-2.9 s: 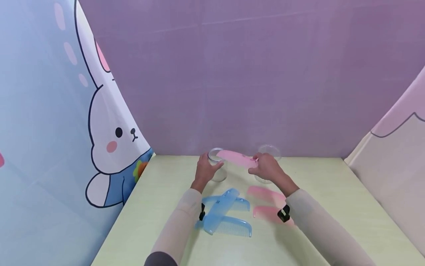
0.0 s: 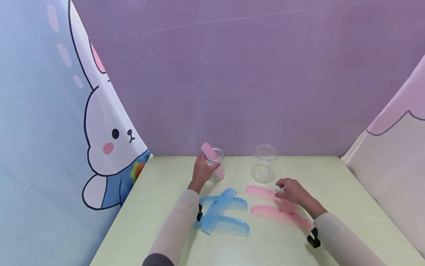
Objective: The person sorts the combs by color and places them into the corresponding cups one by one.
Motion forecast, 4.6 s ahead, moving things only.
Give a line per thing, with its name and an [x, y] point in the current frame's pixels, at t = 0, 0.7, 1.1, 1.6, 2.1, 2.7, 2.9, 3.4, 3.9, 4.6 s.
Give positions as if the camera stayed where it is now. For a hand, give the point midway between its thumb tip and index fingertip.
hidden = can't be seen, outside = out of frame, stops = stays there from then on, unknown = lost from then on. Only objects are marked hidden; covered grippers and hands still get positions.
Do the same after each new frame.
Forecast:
pink comb: [268, 195] [268, 195] [268, 195] [269, 193] [266, 187] [262, 178] [259, 174] [252, 166] [241, 160] [236, 155]
right hand: [275, 191] [278, 201] [280, 203] [281, 201] [279, 194] [274, 184] [272, 180] [264, 172] [254, 165] [249, 157]

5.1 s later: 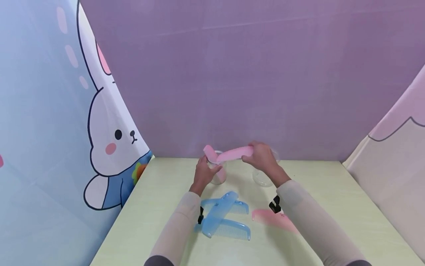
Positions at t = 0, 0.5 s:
pink comb: [236, 154] [225, 148]
right hand: [245, 152] [229, 141]

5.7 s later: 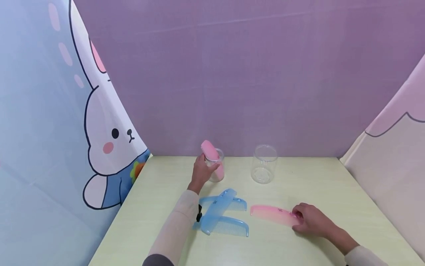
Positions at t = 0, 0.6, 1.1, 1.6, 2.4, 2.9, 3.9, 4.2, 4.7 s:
pink comb: [278, 216] [277, 214] [274, 202] [270, 197] [258, 186] [249, 173] [236, 161] [235, 157] [230, 148]
right hand: [291, 222] [290, 220] [288, 208] [283, 201] [271, 194] [262, 181] [249, 165] [247, 155] [235, 140]

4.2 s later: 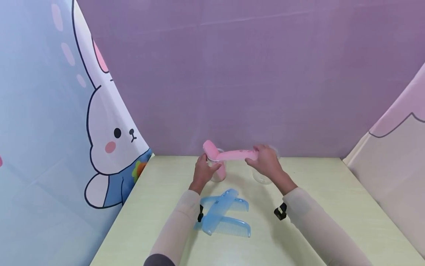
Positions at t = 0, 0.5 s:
pink comb: [237, 155] [232, 146]
right hand: [249, 154] [237, 139]

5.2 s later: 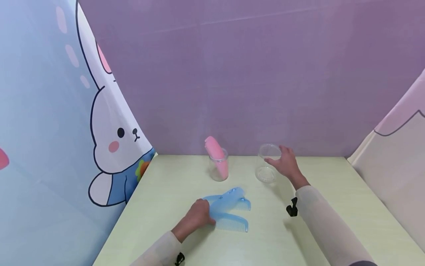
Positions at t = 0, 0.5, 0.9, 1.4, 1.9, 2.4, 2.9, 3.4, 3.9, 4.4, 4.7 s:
blue comb: [224, 203] [225, 194] [228, 190] [233, 177] [243, 166] [248, 161] [251, 155] [267, 159] stops
left hand: [210, 218] [213, 207] [215, 201] [220, 189] [229, 177] [234, 170] [238, 157] [245, 146] [239, 162] [231, 172] [224, 180]

